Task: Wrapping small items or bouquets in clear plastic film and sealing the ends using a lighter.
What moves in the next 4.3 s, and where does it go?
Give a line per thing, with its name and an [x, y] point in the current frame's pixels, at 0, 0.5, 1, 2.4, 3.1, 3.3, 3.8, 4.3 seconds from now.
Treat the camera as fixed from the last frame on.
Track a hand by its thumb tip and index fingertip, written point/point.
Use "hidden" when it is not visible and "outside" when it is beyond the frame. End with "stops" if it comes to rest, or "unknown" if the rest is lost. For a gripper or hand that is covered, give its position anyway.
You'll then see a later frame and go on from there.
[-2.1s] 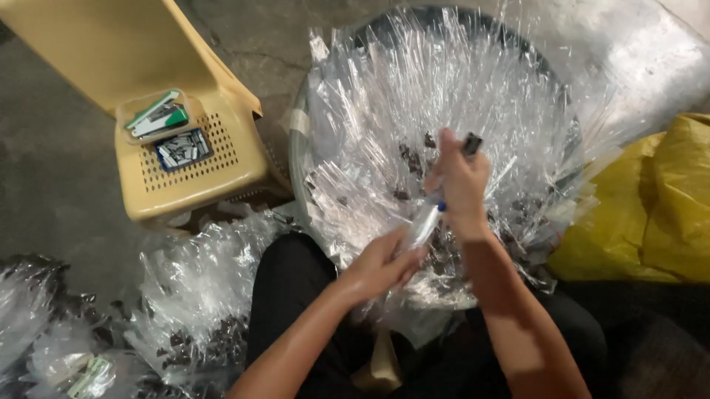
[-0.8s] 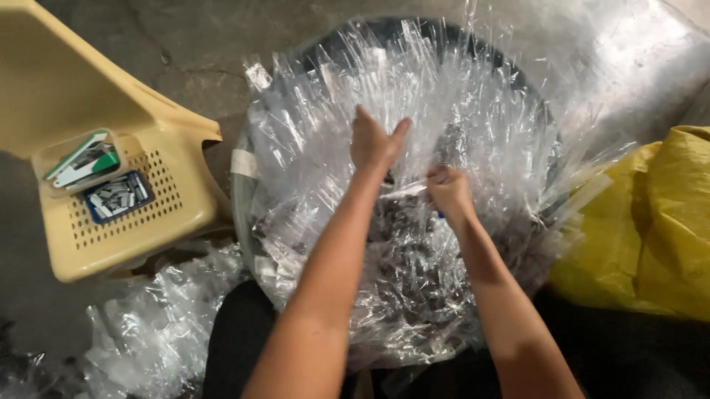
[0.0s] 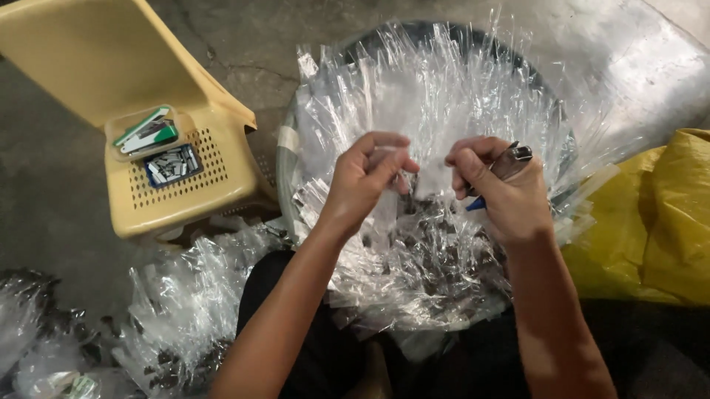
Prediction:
blue and silver stapler: [499, 172] [482, 178] [499, 169] [470, 188] [491, 176] [442, 195] [461, 178] [407, 198]
bunch of clear plastic packets: [408, 172] [419, 186] [428, 186] [411, 218] [419, 201] [395, 205] [406, 253] [182, 321]
left hand: [402, 151]/[404, 139] [394, 164]/[407, 162] [396, 168]/[410, 169] [414, 172]/[394, 168] [417, 206]/[423, 236] [395, 201]/[405, 211] [405, 276]/[398, 287] [186, 325]/[156, 324]
right hand: [460, 154]/[457, 157] [440, 159]/[440, 154] [457, 160]/[457, 151] [416, 196]/[418, 163] [465, 149]/[472, 136] [430, 169]/[412, 160] [459, 142]/[444, 183] [406, 200]/[404, 217]

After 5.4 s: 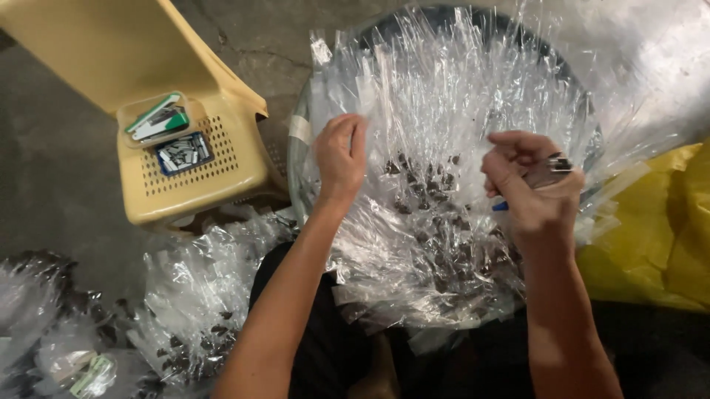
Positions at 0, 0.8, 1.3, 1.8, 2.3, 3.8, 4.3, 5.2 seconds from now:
blue and silver stapler: [538, 177] [524, 180] [508, 187] [551, 193] [544, 184] [529, 179] [478, 186] [524, 142]
bunch of clear plastic packets: [366, 127] [451, 188] [442, 192] [459, 198] [453, 213] [453, 202] [428, 244] [211, 284]
left hand: [367, 121]/[368, 123] [452, 195]/[435, 154] [441, 184]/[422, 155] [411, 163]/[394, 157] [450, 242]/[461, 244] [448, 213]/[445, 238] [449, 260]/[436, 245] [228, 291]/[196, 283]
right hand: [486, 158]/[493, 146] [476, 169]/[478, 158] [457, 186]/[457, 154] [473, 191]/[485, 181] [488, 174]/[493, 164] [505, 146]/[513, 133] [467, 142]/[455, 182] [509, 140]/[505, 149]

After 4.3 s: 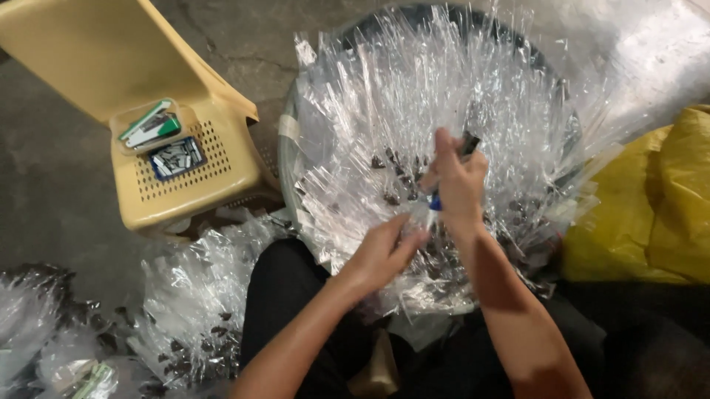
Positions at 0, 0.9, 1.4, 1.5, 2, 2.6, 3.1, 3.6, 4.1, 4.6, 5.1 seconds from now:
blue and silver stapler: [455, 168] [502, 129] [495, 83] [511, 88] [542, 135] [508, 147] [478, 152] [470, 157] [442, 182] [495, 159] [505, 181]
bunch of clear plastic packets: [413, 227] [210, 286] hidden hidden hidden hidden hidden hidden hidden hidden hidden
bunch of clear plastic packets: hidden hidden hidden [439, 112] [458, 136] [430, 166] [408, 171] [407, 189] [395, 190] [418, 238] [198, 300]
left hand: [433, 241]/[422, 230] [227, 292]/[195, 286] [453, 99]/[401, 87] [441, 112]/[431, 113] [423, 106]/[412, 96] [406, 143]/[395, 117] [375, 136]/[399, 132] [438, 205]/[426, 173] [398, 187]/[405, 213] [393, 282]/[396, 281] [220, 303]/[202, 309]
right hand: [442, 127]/[434, 167] [488, 128]/[484, 137] [481, 79]/[478, 71] [484, 85]/[482, 78] [486, 131]/[495, 119] [454, 136]/[465, 128] [426, 152]/[434, 142] [411, 168]/[421, 155] [435, 156]/[414, 147] [490, 115]/[468, 156] [482, 149]/[484, 161]

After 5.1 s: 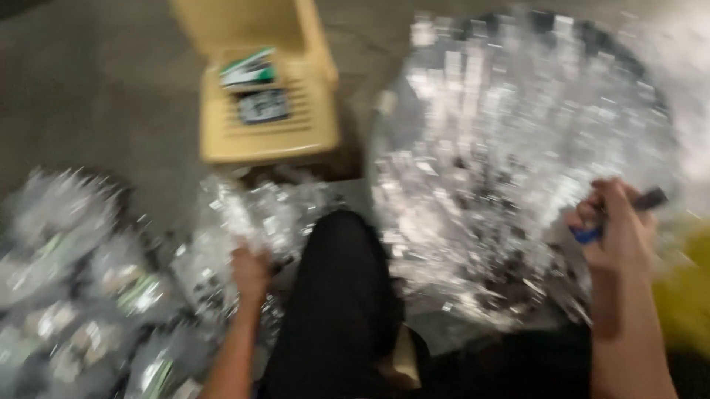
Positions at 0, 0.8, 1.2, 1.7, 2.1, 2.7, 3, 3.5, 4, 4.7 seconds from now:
blue and silver stapler: [616, 215] [305, 237] [235, 213] [224, 244] [222, 217] [299, 145] [431, 196] [489, 291] [487, 281] outside
strip of staples: hidden hidden hidden hidden [296, 106] [392, 143] [519, 200] [555, 262] hidden hidden
left hand: [264, 248]/[245, 247] [293, 264]/[296, 247] [225, 209]/[239, 203] [221, 232]/[230, 230] [223, 209]/[231, 207] [303, 141]/[294, 185] [439, 188]/[412, 236] [541, 268]/[528, 277] [533, 255]/[520, 274] outside
right hand: [600, 175]/[598, 188] [290, 247]/[305, 204] [266, 208]/[270, 213] [291, 106]/[306, 93] [297, 112]/[299, 106] [385, 145]/[395, 135] [523, 208]/[529, 197] [557, 267]/[559, 265] [553, 275]/[547, 259] outside/[708, 213]

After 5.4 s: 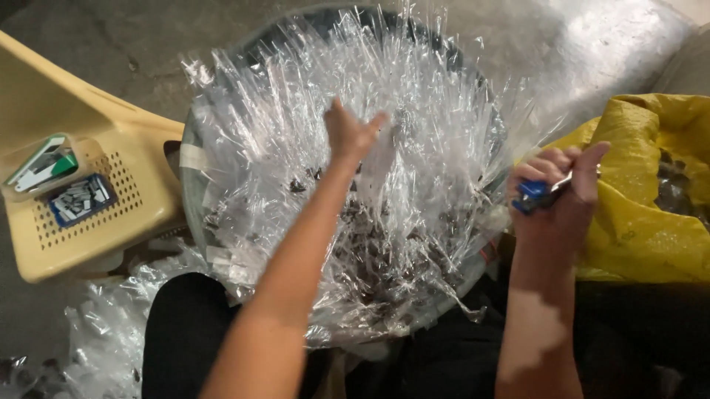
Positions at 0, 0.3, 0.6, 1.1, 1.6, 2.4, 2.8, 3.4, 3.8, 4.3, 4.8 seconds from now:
blue and silver stapler: [551, 191] [535, 179] [466, 174] [448, 178] [424, 194] [433, 187] [443, 195] [417, 209] [408, 209] [398, 209] [390, 205]
bunch of clear plastic packets: hidden [369, 137] [354, 170] [374, 197] [367, 199] [374, 214] [373, 222] [365, 237] [365, 219] [347, 212] [338, 236]
left hand: [384, 112]/[330, 97] [370, 129]/[366, 142] [365, 148]/[358, 132] [331, 179]/[329, 156] [356, 196]/[346, 163] [353, 250]/[367, 206] [341, 228]/[350, 194] [397, 268]/[411, 232] [372, 214]/[376, 253] [343, 210]/[351, 236] [350, 234]/[353, 254]
right hand: [607, 148]/[576, 158] [551, 140]/[534, 121] [437, 147]/[432, 141] [416, 156]/[414, 156] [379, 180]/[386, 173] [395, 174]/[390, 158] [404, 193]/[394, 162] [364, 234]/[374, 219] [388, 183]/[385, 178] [380, 180]/[371, 184] [406, 164]/[375, 191]

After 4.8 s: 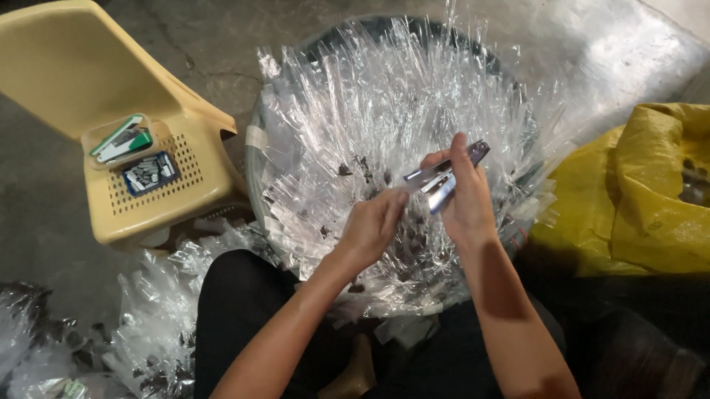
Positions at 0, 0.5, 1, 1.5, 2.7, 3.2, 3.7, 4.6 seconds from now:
blue and silver stapler: [446, 175] [497, 159] [473, 148] [459, 109] [484, 140] [472, 147] [472, 154] [524, 135]
bunch of clear plastic packets: [397, 202] [361, 247] [183, 328] hidden hidden hidden hidden hidden
bunch of clear plastic packets: hidden hidden hidden [331, 117] [422, 167] [418, 175] [415, 180] [449, 157]
left hand: [409, 199]/[406, 221] [343, 278]/[350, 275] [205, 332]/[182, 329] [334, 131]/[326, 113] [393, 132]/[402, 143] [399, 146]/[412, 165] [446, 193]/[432, 173] [379, 96]/[387, 94]
right hand: [465, 138]/[432, 164] [514, 119]/[491, 139] [452, 145]/[452, 141] [443, 112]/[444, 110] [446, 124]/[452, 118] [427, 140]/[433, 134] [424, 158]/[427, 147] [474, 142]/[477, 139]

